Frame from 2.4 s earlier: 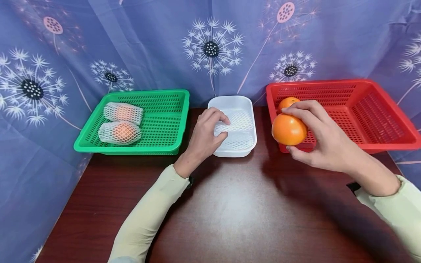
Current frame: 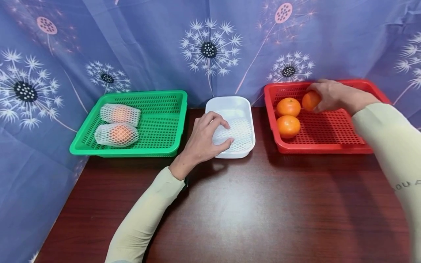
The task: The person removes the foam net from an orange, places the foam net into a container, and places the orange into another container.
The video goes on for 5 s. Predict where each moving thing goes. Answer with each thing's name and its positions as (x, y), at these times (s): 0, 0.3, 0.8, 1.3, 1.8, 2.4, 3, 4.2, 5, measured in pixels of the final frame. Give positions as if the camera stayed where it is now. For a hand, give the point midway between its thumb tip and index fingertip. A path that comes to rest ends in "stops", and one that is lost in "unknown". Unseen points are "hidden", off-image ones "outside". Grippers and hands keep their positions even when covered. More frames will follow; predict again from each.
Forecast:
orange: (312, 102) (311, 105) (311, 107) (309, 109) (309, 109) (311, 110) stops
white foam net: (232, 134) (232, 134) (232, 131) (231, 129) (230, 126) (227, 124) stops
left hand: (232, 134) (231, 134) (230, 133) (229, 132) (229, 131) (229, 131) (227, 130) (209, 122) (179, 122)
right hand: (315, 101) (312, 104) (312, 108) (310, 110) (310, 109) (308, 104) (301, 99) (281, 123) (274, 144)

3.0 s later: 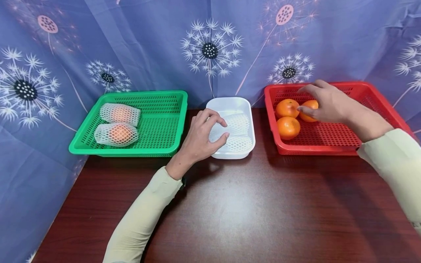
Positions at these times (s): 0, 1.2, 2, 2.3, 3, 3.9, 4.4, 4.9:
white foam net: (120, 114) (120, 114) (120, 114) (120, 114) (120, 114) (120, 114) (128, 117) (129, 120)
left hand: (228, 130) (209, 123) (179, 122) (166, 121) (139, 113) (124, 103) (130, 112) (128, 112)
right hand: (301, 100) (282, 125) (275, 145) (274, 151) (271, 157) (268, 160) stops

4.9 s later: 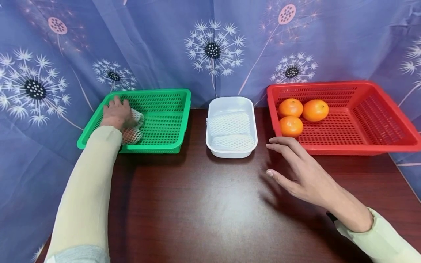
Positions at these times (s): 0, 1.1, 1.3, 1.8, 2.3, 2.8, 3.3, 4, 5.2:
orange: (126, 117) (128, 119) (130, 119) (132, 119) (134, 115) (138, 109) (151, 109) (178, 128) (225, 164)
white foam net: (134, 118) (134, 119) (136, 119) (136, 120) (138, 116) (141, 109) (156, 110) (182, 129) (225, 166)
left hand: (133, 111) (136, 116) (136, 117) (134, 121) (136, 110) (143, 105) (156, 105) (185, 124) (227, 163)

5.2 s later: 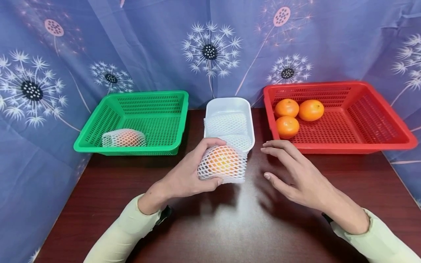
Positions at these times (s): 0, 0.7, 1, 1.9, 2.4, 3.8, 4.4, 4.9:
orange: (222, 162) (231, 166) (234, 168) (239, 166) (241, 166) (243, 166) (249, 164) (252, 162)
white foam net: (222, 164) (231, 168) (233, 170) (235, 169) (238, 170) (238, 169) (242, 168) (242, 166)
left hand: (225, 162) (231, 167) (233, 168) (235, 167) (237, 167) (235, 166) (228, 162) (225, 161)
right hand: (265, 163) (258, 174) (256, 174) (245, 175) (244, 173) (247, 172) (252, 173) (254, 172)

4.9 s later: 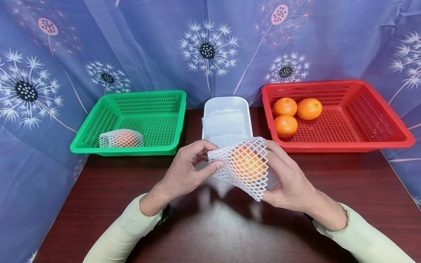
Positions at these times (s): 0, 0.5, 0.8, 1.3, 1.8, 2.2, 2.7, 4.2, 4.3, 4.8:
orange: (250, 162) (253, 160) (256, 160) (258, 160) (266, 154) (275, 147) (285, 136) (305, 115) (305, 116) (310, 120)
white foam net: (240, 166) (235, 161) (234, 158) (230, 155) (223, 146) (217, 126) (218, 108) (226, 92) (227, 91) (228, 95)
left hand: (223, 161) (218, 157) (215, 155) (211, 151) (205, 145) (200, 132) (199, 115) (210, 96) (211, 96) (214, 97)
right hand: (252, 172) (256, 166) (261, 162) (260, 159) (267, 155) (277, 147) (287, 137) (306, 116) (307, 116) (312, 120)

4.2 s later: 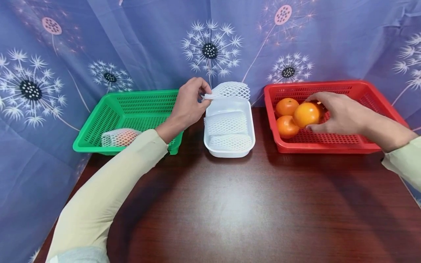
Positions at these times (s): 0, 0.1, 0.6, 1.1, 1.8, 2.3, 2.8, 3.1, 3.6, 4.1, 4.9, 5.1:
orange: (307, 115) (308, 117) (312, 121) (312, 126) (311, 129) (311, 128) stops
white foam net: (229, 92) (230, 91) (231, 95) (231, 105) (231, 107) (229, 108) stops
left hand: (212, 96) (214, 96) (217, 97) (218, 104) (218, 108) (219, 109) (214, 105) (212, 107) (202, 104) (188, 104) (167, 122) (165, 127)
right hand: (309, 116) (310, 117) (314, 121) (314, 125) (313, 126) (311, 127) (311, 126) (312, 123) (313, 118) (303, 126) (292, 148) (289, 153)

